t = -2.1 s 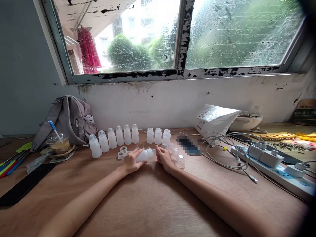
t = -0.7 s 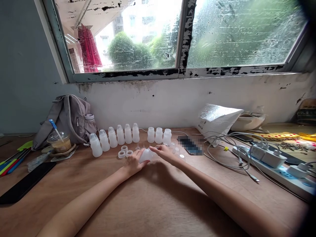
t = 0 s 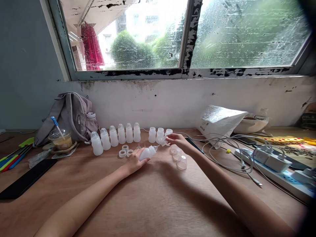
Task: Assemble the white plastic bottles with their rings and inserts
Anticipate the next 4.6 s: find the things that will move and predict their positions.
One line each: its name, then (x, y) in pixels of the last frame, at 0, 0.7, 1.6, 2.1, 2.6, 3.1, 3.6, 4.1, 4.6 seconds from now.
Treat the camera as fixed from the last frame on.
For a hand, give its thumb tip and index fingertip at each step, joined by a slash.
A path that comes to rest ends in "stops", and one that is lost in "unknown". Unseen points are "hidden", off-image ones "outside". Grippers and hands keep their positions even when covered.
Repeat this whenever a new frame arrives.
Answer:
white plastic baby bottle: (147, 153) (148, 154) (146, 134) (144, 134) stops
clear plastic bottle cap: (164, 141) (156, 149) (150, 124) hidden hidden hidden hidden hidden hidden
white plastic screw ring: (130, 153) (130, 153) (130, 153) (130, 153) (132, 154) (133, 150) (136, 159) (136, 161) (137, 158)
clear silicone nipple insert: hidden hidden (150, 149) (150, 149) (150, 149) (139, 154) (142, 154) (142, 154) (140, 156)
left hand: (149, 159)/(147, 149) (149, 159)/(148, 148) (133, 151)/(134, 144) (132, 155)/(132, 152) (133, 158)/(134, 155) (132, 154)/(134, 152) (137, 163)/(137, 156) (138, 165)/(139, 158) (138, 153)/(138, 155)
right hand: (165, 139)/(164, 139) (159, 145)/(159, 147) (152, 124)/(149, 122) (145, 125)/(142, 123) (151, 140)/(149, 137) (141, 159)/(140, 156) (147, 157)/(141, 155) (146, 156)/(141, 156) (143, 160)/(138, 155)

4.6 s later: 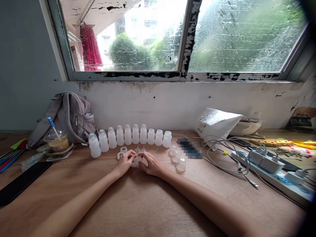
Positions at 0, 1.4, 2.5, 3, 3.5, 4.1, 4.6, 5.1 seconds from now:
white plastic baby bottle: (151, 136) (151, 136) (153, 148) (148, 156) (147, 158) stops
white plastic screw ring: (136, 160) (142, 160) (134, 152) (136, 153) (136, 155) (136, 157) (137, 156) (138, 156)
clear silicone nipple insert: (140, 158) (142, 159) (134, 152) (135, 153) hidden hidden hidden hidden
left hand: (137, 155)/(138, 157) (140, 157)/(139, 153) (132, 150)/(132, 154) (133, 151)/(133, 153) (133, 151)/(133, 153) (133, 150)/(132, 157) (134, 151)/(134, 156) (135, 154)/(136, 152)
right hand: (142, 162)/(138, 157) (144, 158)/(143, 156) (151, 140)/(151, 140) (148, 159)/(150, 148) (145, 163)/(145, 153) (145, 164)/(144, 154) (145, 164)/(144, 153) (147, 162)/(146, 154)

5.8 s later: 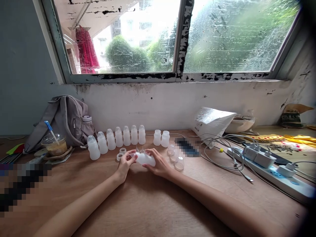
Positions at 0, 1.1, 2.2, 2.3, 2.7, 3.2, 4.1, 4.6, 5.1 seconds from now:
white plastic baby bottle: (147, 159) (149, 162) (149, 154) (148, 154) (140, 156) (142, 159) (144, 162) (145, 166) (143, 158)
clear plastic bottle cap: (179, 164) (179, 164) (179, 164) (179, 164) (182, 163) (166, 143) (158, 155) (159, 163) (149, 149)
white plastic screw ring: (138, 157) (141, 152) (143, 142) (143, 142) (144, 146) (149, 152) (152, 157) hidden hidden
clear silicone nipple insert: hidden hidden (142, 137) (141, 138) (145, 142) (153, 149) hidden hidden hidden
left hand: (137, 156)/(136, 151) (142, 140)/(141, 138) (147, 144)/(149, 145) (146, 144)/(148, 146) (146, 151)/(144, 148) (148, 157)/(148, 154) (149, 161)/(150, 162) (152, 169)/(152, 166) (146, 163)/(145, 157)
right hand: (145, 165)/(145, 154) (148, 152)/(142, 162) (149, 149)/(146, 152) (151, 149)/(150, 153) (183, 166)/(179, 160) (169, 146)/(168, 145) (159, 146)/(159, 154) (154, 147)/(147, 156) (146, 147)/(147, 149)

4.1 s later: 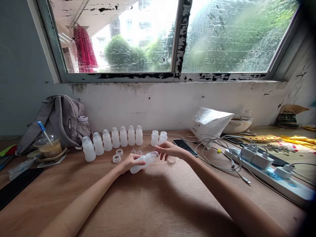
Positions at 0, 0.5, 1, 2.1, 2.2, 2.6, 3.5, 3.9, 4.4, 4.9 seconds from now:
white plastic baby bottle: (140, 164) (141, 168) (139, 160) (146, 136) stops
clear plastic bottle cap: (154, 157) (154, 165) (144, 151) hidden hidden hidden hidden hidden hidden hidden
white plastic screw ring: (117, 159) (117, 159) (117, 159) (117, 159) (117, 159) (121, 160) (133, 164) (134, 165) (138, 159) (140, 161)
clear silicone nipple insert: (140, 152) (140, 152) (140, 152) (140, 152) (140, 152) (138, 153) (140, 159) stops
left hand: (145, 163)/(146, 163) (148, 171)/(148, 168) (142, 165)/(141, 158) (136, 163)/(133, 155) (135, 163)/(133, 155) (132, 162)/(133, 154) (137, 169)/(136, 159) (136, 166)/(136, 162) (136, 155)/(138, 155) (137, 164)/(141, 157)
right hand: (155, 147)/(155, 155) (150, 149)/(143, 158) (141, 148)/(143, 151) (144, 126)/(146, 123) (144, 128)/(144, 128) (140, 154)/(140, 152) (140, 159)/(138, 159) (143, 161)/(138, 159) (141, 158)/(142, 158) (143, 158)/(145, 157)

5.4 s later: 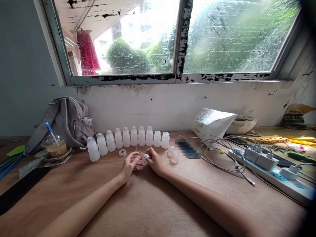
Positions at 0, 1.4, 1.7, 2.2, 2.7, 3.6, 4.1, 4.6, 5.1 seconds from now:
white plastic baby bottle: (157, 139) (159, 150) (152, 152) (146, 158) stops
white plastic screw ring: (145, 159) (137, 157) stops
clear silicone nipple insert: (144, 159) (136, 157) (135, 157) hidden hidden hidden hidden hidden hidden
left hand: (140, 157)/(140, 154) (134, 153)/(136, 153) (133, 153)/(135, 154) (133, 152)/(133, 155) (133, 152)/(133, 156) (133, 154)/(133, 150) (135, 155)/(132, 151) (132, 152)/(132, 152) (132, 154)/(131, 150)
right hand: (146, 157)/(146, 156) (156, 140)/(157, 138) (150, 154)/(153, 144) (146, 163)/(146, 153) (147, 162)/(146, 154) (146, 164)/(146, 155) stops

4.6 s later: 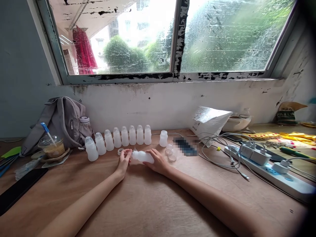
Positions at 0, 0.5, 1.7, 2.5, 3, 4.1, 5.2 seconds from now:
white plastic baby bottle: (145, 157) (145, 157) (145, 157) (145, 158) (133, 163) (145, 165) (148, 169)
clear plastic bottle cap: (172, 156) (172, 156) (172, 156) (172, 156) (170, 156) (154, 151) (157, 163)
white plastic screw ring: (135, 155) (135, 155) (135, 156) (136, 154) (134, 151) (151, 158) (154, 165)
clear silicone nipple insert: hidden hidden hidden hidden (133, 145) (153, 154) hidden
left hand: (131, 150)/(130, 151) (130, 152)/(130, 149) (132, 152)/(130, 149) (134, 151)/(137, 150) (136, 154)/(137, 154) (149, 172)/(146, 160) (151, 175)/(148, 163)
right hand: (145, 162)/(145, 153) (144, 162)/(145, 153) (144, 162)/(145, 153) (143, 158)/(143, 155) (162, 146)/(162, 147) (160, 148)/(159, 149) (161, 161)/(160, 160)

